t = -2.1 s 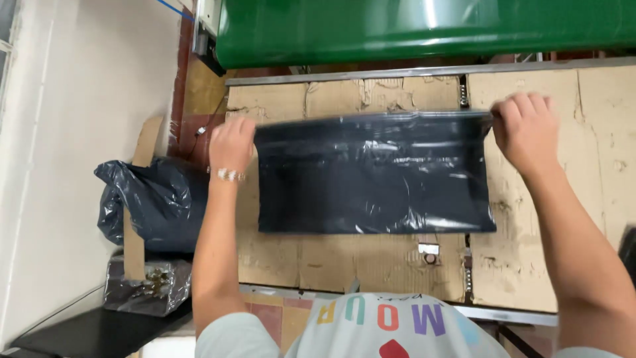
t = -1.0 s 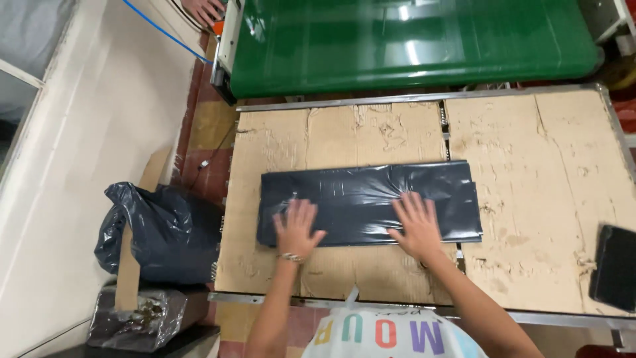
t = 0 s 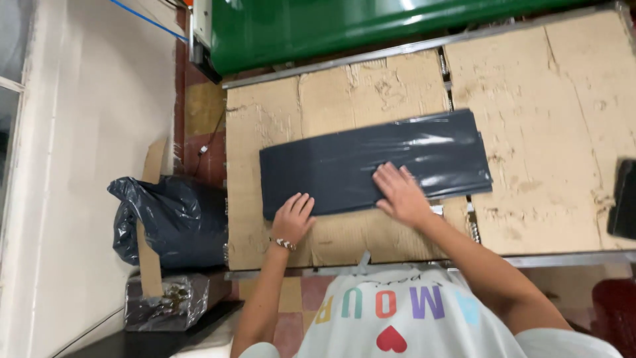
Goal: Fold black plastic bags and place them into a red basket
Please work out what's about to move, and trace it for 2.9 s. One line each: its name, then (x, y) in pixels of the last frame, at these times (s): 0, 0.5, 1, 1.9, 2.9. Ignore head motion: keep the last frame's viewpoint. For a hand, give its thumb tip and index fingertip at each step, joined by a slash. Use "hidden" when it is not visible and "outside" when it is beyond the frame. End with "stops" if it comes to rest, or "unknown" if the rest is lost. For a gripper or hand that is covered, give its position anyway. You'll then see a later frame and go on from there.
black plastic bag: (374, 165) (379, 186) (426, 174) outside outside
left hand: (319, 219)/(314, 199) (350, 259)/(346, 254) (368, 170)/(360, 175) outside outside
right hand: (379, 202)/(379, 171) (360, 241)/(352, 224) (418, 219)/(418, 213) (576, 274)/(587, 257) outside

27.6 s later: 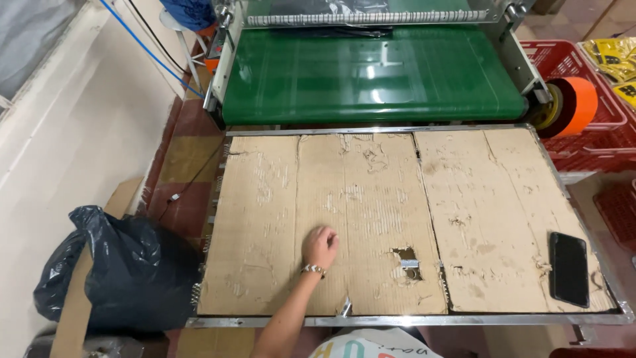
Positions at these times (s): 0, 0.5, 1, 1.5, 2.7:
black plastic bag: (320, 32) (320, 32) (347, 69) (376, 108) (358, 162)
left hand: (336, 236)/(334, 235) (343, 165)/(337, 165) (315, 144)/(326, 142) (328, 228)/(315, 219) (265, 249)/(249, 250)

